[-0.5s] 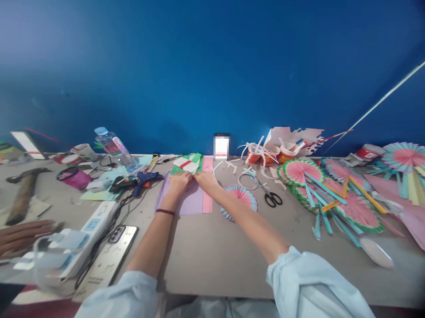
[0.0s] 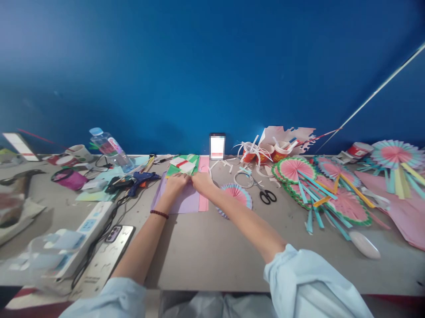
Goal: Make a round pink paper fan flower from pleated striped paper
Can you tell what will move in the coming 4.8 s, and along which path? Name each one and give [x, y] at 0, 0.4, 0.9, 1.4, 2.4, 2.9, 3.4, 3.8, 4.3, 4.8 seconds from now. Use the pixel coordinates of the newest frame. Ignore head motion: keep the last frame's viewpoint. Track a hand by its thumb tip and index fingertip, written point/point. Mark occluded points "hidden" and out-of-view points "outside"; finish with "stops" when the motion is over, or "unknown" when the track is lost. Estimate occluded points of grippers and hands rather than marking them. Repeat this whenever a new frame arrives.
yellow paper sheet: hidden hidden [175, 178] [177, 179] [179, 182] [177, 180] [193, 167] [223, 181] [230, 200] [221, 234]
left hand: [185, 180]/[187, 181] [186, 181]/[186, 183] [185, 182]/[186, 182] [181, 184]/[182, 187] [172, 186]/[175, 183] [166, 183]/[169, 180] [181, 173]/[182, 173] [210, 183]/[211, 187] [213, 199]/[216, 202] unknown
right hand: [191, 186]/[192, 180] [191, 185]/[190, 181] [192, 184]/[190, 178] [186, 188]/[189, 178] [184, 189]/[186, 190] [191, 182]/[187, 183] [213, 150]/[207, 148] [239, 184]/[235, 185] [245, 197]/[240, 194] [234, 210]/[226, 207]

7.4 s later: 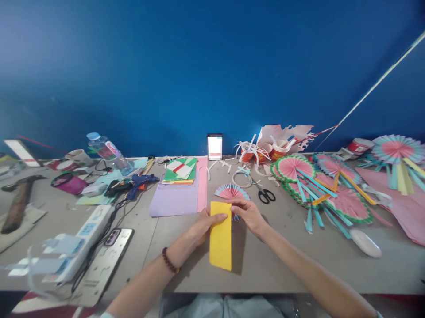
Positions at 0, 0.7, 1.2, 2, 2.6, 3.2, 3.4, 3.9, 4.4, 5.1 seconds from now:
left hand: [228, 216]/[229, 211] [228, 215]/[227, 212] [228, 214]/[227, 211] [229, 215]/[227, 212] [229, 215]/[227, 212] [228, 214]/[227, 211] [228, 212]/[227, 211] [217, 202]/[222, 208] [216, 202]/[219, 204] [214, 199]/[213, 206]
right hand: [229, 207]/[226, 202] [229, 208]/[226, 204] [229, 208]/[225, 205] [230, 207]/[227, 205] [230, 207]/[228, 206] [229, 206]/[231, 209] [229, 207]/[232, 210] [232, 202]/[235, 206] stops

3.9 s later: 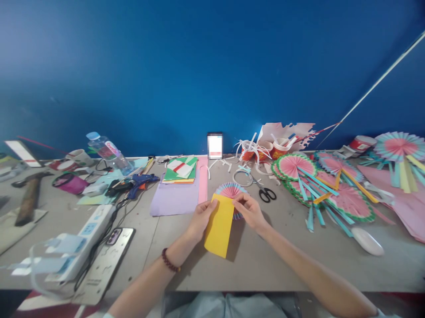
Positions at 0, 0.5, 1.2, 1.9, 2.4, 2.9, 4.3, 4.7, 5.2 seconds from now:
yellow paper sheet: [219, 226] [220, 228] [221, 230] [226, 219] [223, 214] [227, 228] [215, 201] [213, 204] [211, 204]
left hand: [218, 201]/[223, 207] [217, 201]/[220, 203] [215, 198]/[214, 205] [224, 206]/[226, 209] [220, 202]/[220, 205] [219, 205]/[218, 198] [199, 188]/[196, 186] stops
right hand: [233, 201]/[236, 205] [232, 202]/[236, 205] [231, 201]/[235, 205] [237, 194]/[240, 199] [227, 206]/[227, 203] [225, 219]/[232, 219] [231, 202]/[229, 196] [227, 207]/[228, 201] [224, 208]/[225, 201]

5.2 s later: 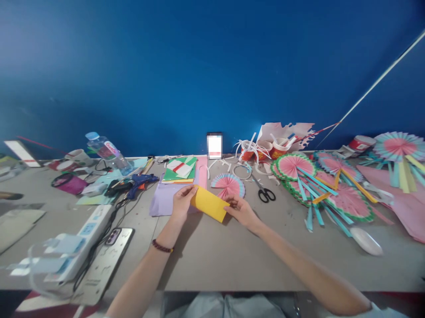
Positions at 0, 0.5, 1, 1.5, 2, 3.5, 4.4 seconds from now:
yellow paper sheet: [211, 204] [214, 201] [214, 201] [215, 203] [215, 202] [215, 203] [237, 218]
left hand: [198, 188]/[195, 187] [198, 188]/[194, 186] [197, 188]/[194, 187] [199, 189]/[197, 188] [198, 188]/[196, 188] [199, 189]/[197, 188] [213, 211]/[216, 211]
right hand: [223, 208]/[224, 201] [229, 201]/[227, 195] [229, 203]/[227, 197] [230, 200]/[228, 197] [231, 200]/[227, 198] [232, 200]/[228, 198] [250, 207]/[246, 208]

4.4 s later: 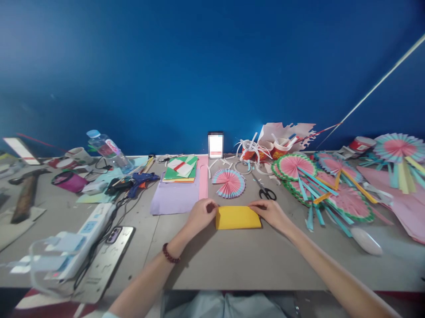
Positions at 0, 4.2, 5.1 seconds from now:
yellow paper sheet: [238, 217] [231, 211] [237, 211]
left hand: [214, 210]/[217, 210] [253, 255]/[244, 222] [246, 249]/[245, 221]

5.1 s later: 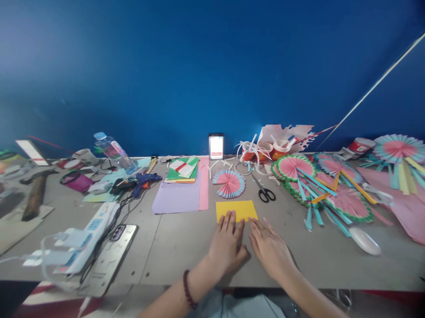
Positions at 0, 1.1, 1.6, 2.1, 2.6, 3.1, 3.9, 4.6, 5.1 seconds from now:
left hand: [245, 247]/[244, 220] [231, 238]/[229, 221] [224, 235]/[221, 220] [233, 241]/[235, 222] [231, 241]/[235, 223] [246, 251]/[246, 229] [243, 249]/[245, 228] stops
right hand: [253, 234]/[244, 222] [251, 235]/[244, 222] [246, 236]/[240, 222] [251, 235]/[244, 223] [271, 233]/[265, 224] [251, 222]/[253, 226] [249, 222]/[252, 227] [252, 218]/[254, 223] [254, 215]/[257, 221]

